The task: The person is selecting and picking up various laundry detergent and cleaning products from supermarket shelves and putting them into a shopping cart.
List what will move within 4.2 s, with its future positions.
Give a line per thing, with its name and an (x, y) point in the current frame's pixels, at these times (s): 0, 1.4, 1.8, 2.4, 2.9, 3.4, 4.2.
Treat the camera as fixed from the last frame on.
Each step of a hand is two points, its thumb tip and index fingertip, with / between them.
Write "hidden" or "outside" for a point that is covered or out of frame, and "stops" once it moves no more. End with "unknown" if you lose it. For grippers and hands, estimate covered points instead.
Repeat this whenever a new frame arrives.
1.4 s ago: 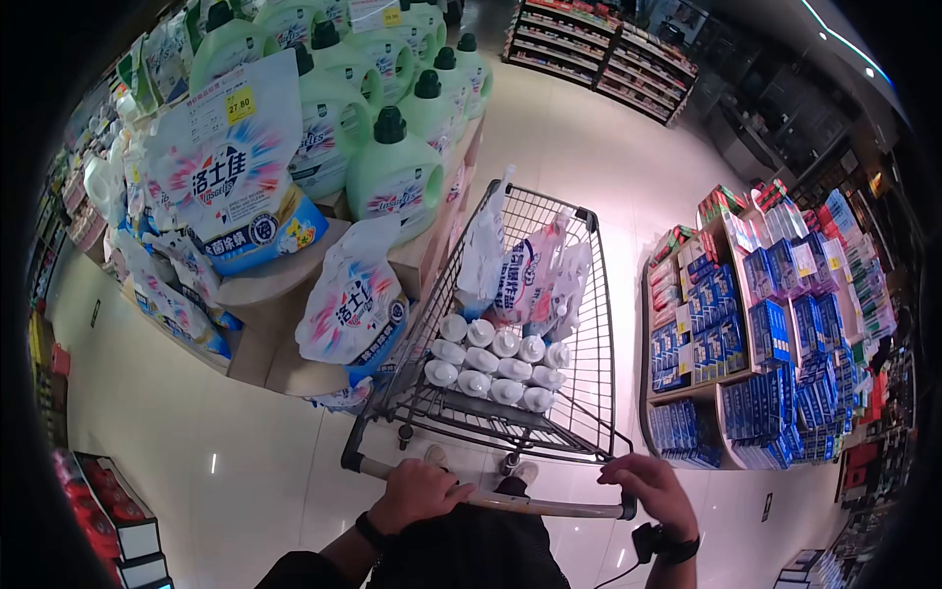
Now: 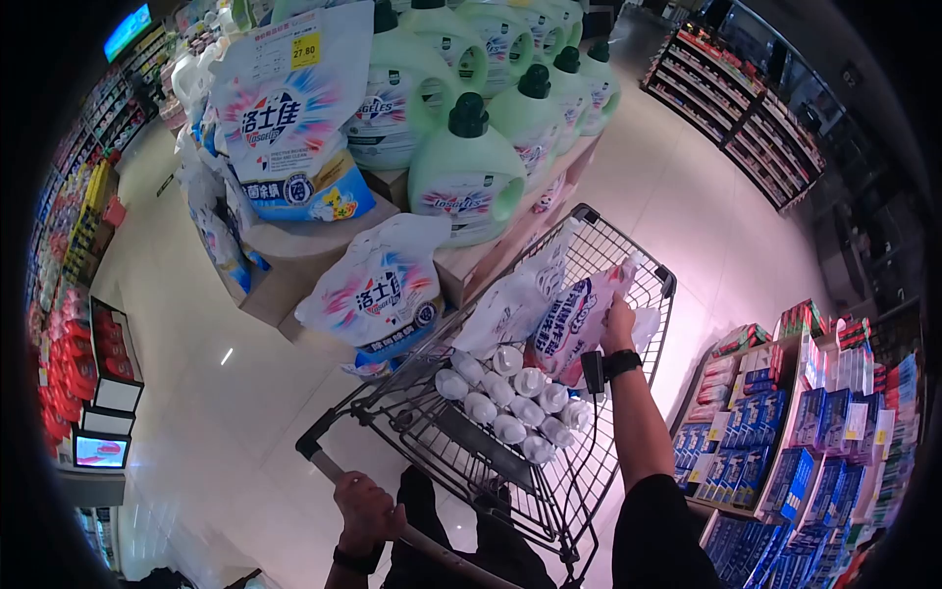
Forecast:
metal shopping cart: (500, 390) (553, 392) (593, 381) (644, 345) (627, 317) (635, 289) (665, 249)
pink detergent refill pouch: (577, 320) (656, 204) stops
left hand: (397, 507)/(380, 515) (468, 505)/(449, 505) (518, 482)/(503, 484) (623, 453)/(620, 448) unknown
right hand: (615, 291)/(604, 304) (593, 554)/(585, 572) (640, 521)/(632, 537) (700, 463)/(692, 477) (718, 430)/(712, 443) (731, 404)/(725, 421) (743, 353)/(742, 362)

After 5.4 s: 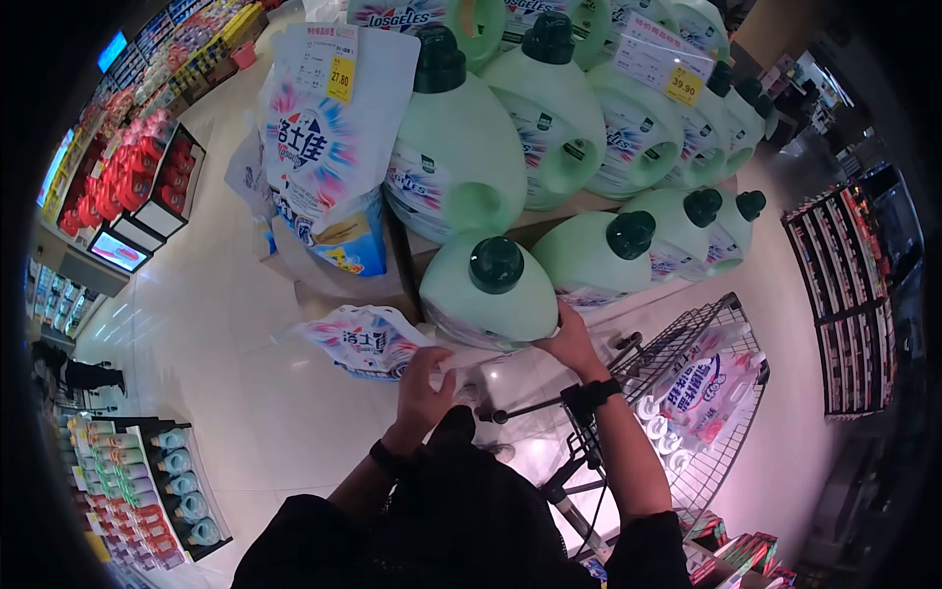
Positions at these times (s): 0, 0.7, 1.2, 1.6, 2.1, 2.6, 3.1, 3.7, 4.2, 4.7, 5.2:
large green detergent jug: (489, 290) (518, 319) (514, 327) (561, 367) (681, 448) (710, 464) (720, 489) (745, 505) (714, 479) (704, 458) (673, 441)
left hand: (456, 376)/(451, 355) (479, 344)/(478, 260) (483, 350)/(493, 269) (497, 381)/(527, 278) (606, 456)/(613, 407) (654, 425)/(658, 428) (700, 524)/(701, 503) (702, 547)/(701, 518) (658, 536)/(665, 509) (653, 528)/(652, 507) (632, 508)/(637, 481)
right hand: (528, 339)/(537, 302) (545, 356)/(555, 335) (553, 360)/(564, 342) (631, 419)/(650, 393) (711, 502)/(715, 486) (739, 538)/(739, 519) (706, 528)/(709, 515) (682, 517)/(692, 508) (633, 535)/(648, 513) (646, 539)/(647, 526) (702, 435)/(677, 411)

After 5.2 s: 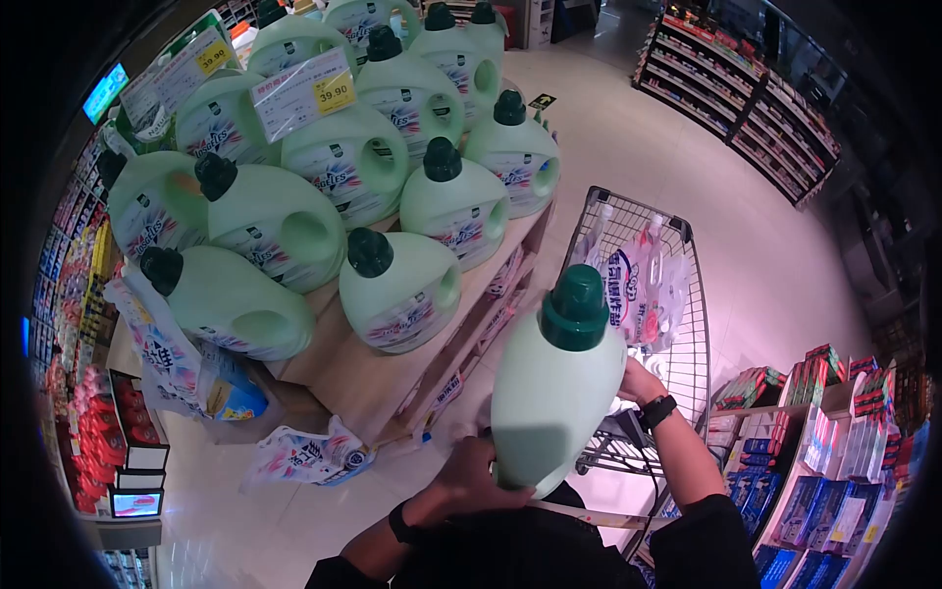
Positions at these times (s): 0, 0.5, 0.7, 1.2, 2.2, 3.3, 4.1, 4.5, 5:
metal shopping cart: (655, 339) (655, 339) (655, 339) (655, 339) (655, 339) (655, 339) (655, 339) (655, 339) (569, 421)
large green detergent jug: (555, 390) (519, 393) (516, 397) (541, 396) (581, 416) (605, 432) (622, 457) (618, 485) (618, 544)
left hand: (524, 489)/(525, 456) (477, 436)/(474, 407) (459, 430)/(458, 422) (478, 415)/(478, 403) (523, 406)/(526, 395) (561, 470)/(554, 461) (633, 535)/(646, 501) (633, 558)/(633, 511) (518, 525)/(511, 530)
right hand: (607, 355)/(575, 346) (590, 373)/(564, 347) (569, 385)/(571, 366) (593, 392)/(596, 378) (631, 431)/(627, 421) (615, 493)/(629, 472) (627, 497)/(629, 470) (621, 534)/(613, 490) (636, 551)/(630, 547)

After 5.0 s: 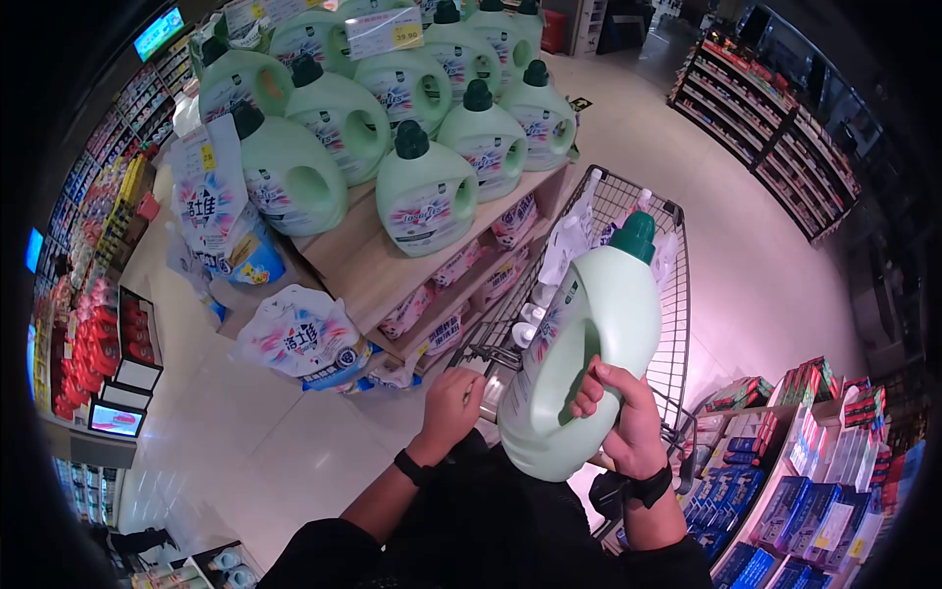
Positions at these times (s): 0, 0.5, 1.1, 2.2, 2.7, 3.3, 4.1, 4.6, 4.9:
metal shopping cart: (552, 317) (567, 318) (581, 344) (546, 346) stops
large green detergent jug: (584, 353) (607, 381) (756, 457) (727, 442) (755, 330) (716, 200) (657, 217) (639, 223) (636, 229)
left hand: (489, 384)/(481, 392) (479, 398)/(470, 408) (449, 395)/(442, 386) (476, 463)/(460, 456) (618, 371)/(590, 343) (706, 206)/(697, 205) (665, 174)/(649, 174) (657, 184)/(637, 178) (650, 190)/(631, 186)
right hand: (603, 363)/(597, 365) (638, 406)/(637, 410) (787, 498)/(784, 496) (739, 457)/(738, 454) (782, 338)/(778, 331) (744, 205)/(739, 203) (697, 229)/(689, 227) (673, 239)/(660, 232) (664, 245)/(653, 237)

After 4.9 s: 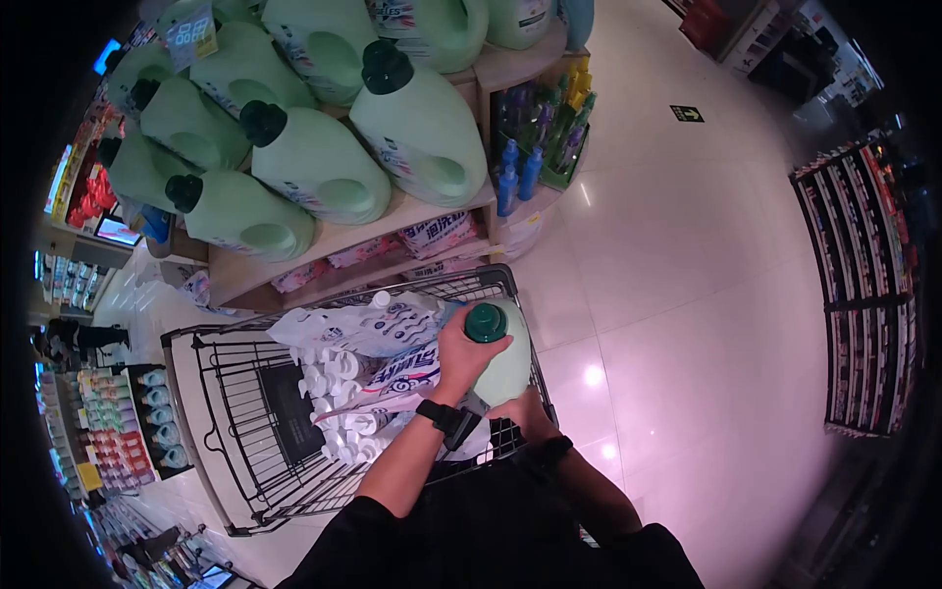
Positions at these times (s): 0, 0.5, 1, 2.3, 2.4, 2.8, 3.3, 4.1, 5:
metal shopping cart: (353, 395) (353, 395) (353, 395) (346, 380) (344, 385) (323, 407) (352, 395) (397, 408) (517, 382)
large green detergent jug: (497, 353) (502, 359) (491, 380) (710, 161) stops
left hand: (514, 337)/(491, 310) (510, 370)/(491, 348) (495, 416)/(494, 391) (255, 503)/(249, 494) (256, 505)/(250, 496) (213, 494)/(211, 485) (219, 478)/(216, 476) (289, 525)/(281, 517) (346, 415)/(334, 406)
right hand: (488, 410)/(494, 387) (505, 409)/(509, 396) (503, 426)/(511, 417) (466, 469)/(481, 454) (465, 473)/(482, 457) (380, 504)/(413, 501) (327, 485)/(353, 489) (373, 523)/(409, 525) (438, 552)/(434, 558)

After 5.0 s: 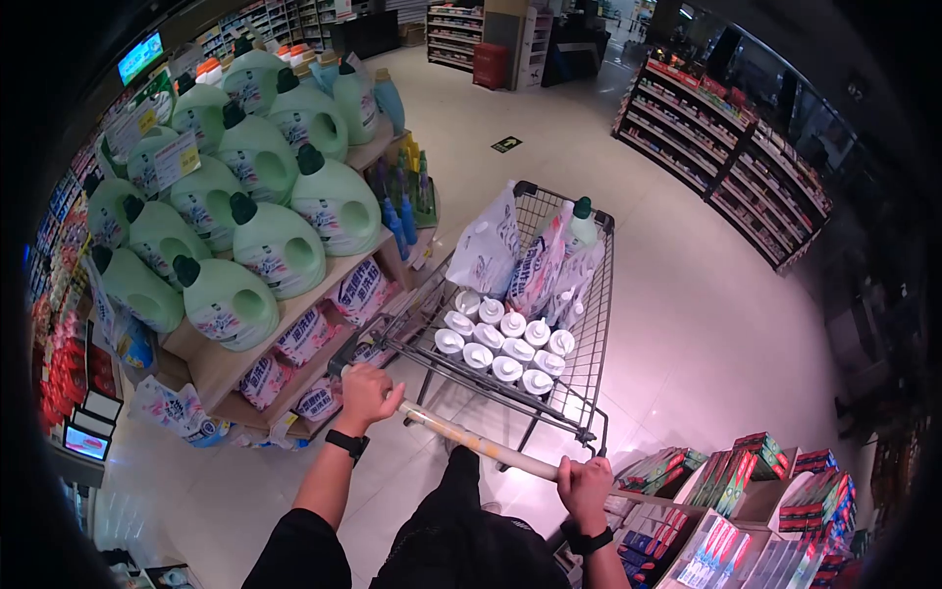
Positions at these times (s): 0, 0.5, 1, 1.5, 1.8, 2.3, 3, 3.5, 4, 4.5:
metal shopping cart: (508, 327) (536, 258) (556, 221) (573, 192) (574, 181) (558, 155) (570, 189) (571, 194) (541, 131) (541, 131)
blue spray bottle: (408, 222) (408, 222) (408, 222) (408, 222) (408, 222) (408, 222) (406, 208) (399, 221) (407, 182) (439, 103)
left hand: (402, 385)/(387, 390) (469, 323)/(454, 334) (534, 291)/(521, 289) (569, 258)/(552, 255) (579, 245)/(584, 231) (555, 193)/(558, 189) (407, 198)/(400, 191) (396, 210)/(394, 209) (401, 166)/(395, 166) (418, 72)/(414, 72)
right hand: (563, 461)/(565, 479) (635, 370)/(631, 383) (680, 315)/(680, 292) (692, 258)/(692, 243) (676, 240)/(693, 243) (641, 221)/(635, 224) (663, 221)/(661, 232) (667, 227)/(674, 238) (525, 122)/(518, 120) (456, 107)/(444, 109)

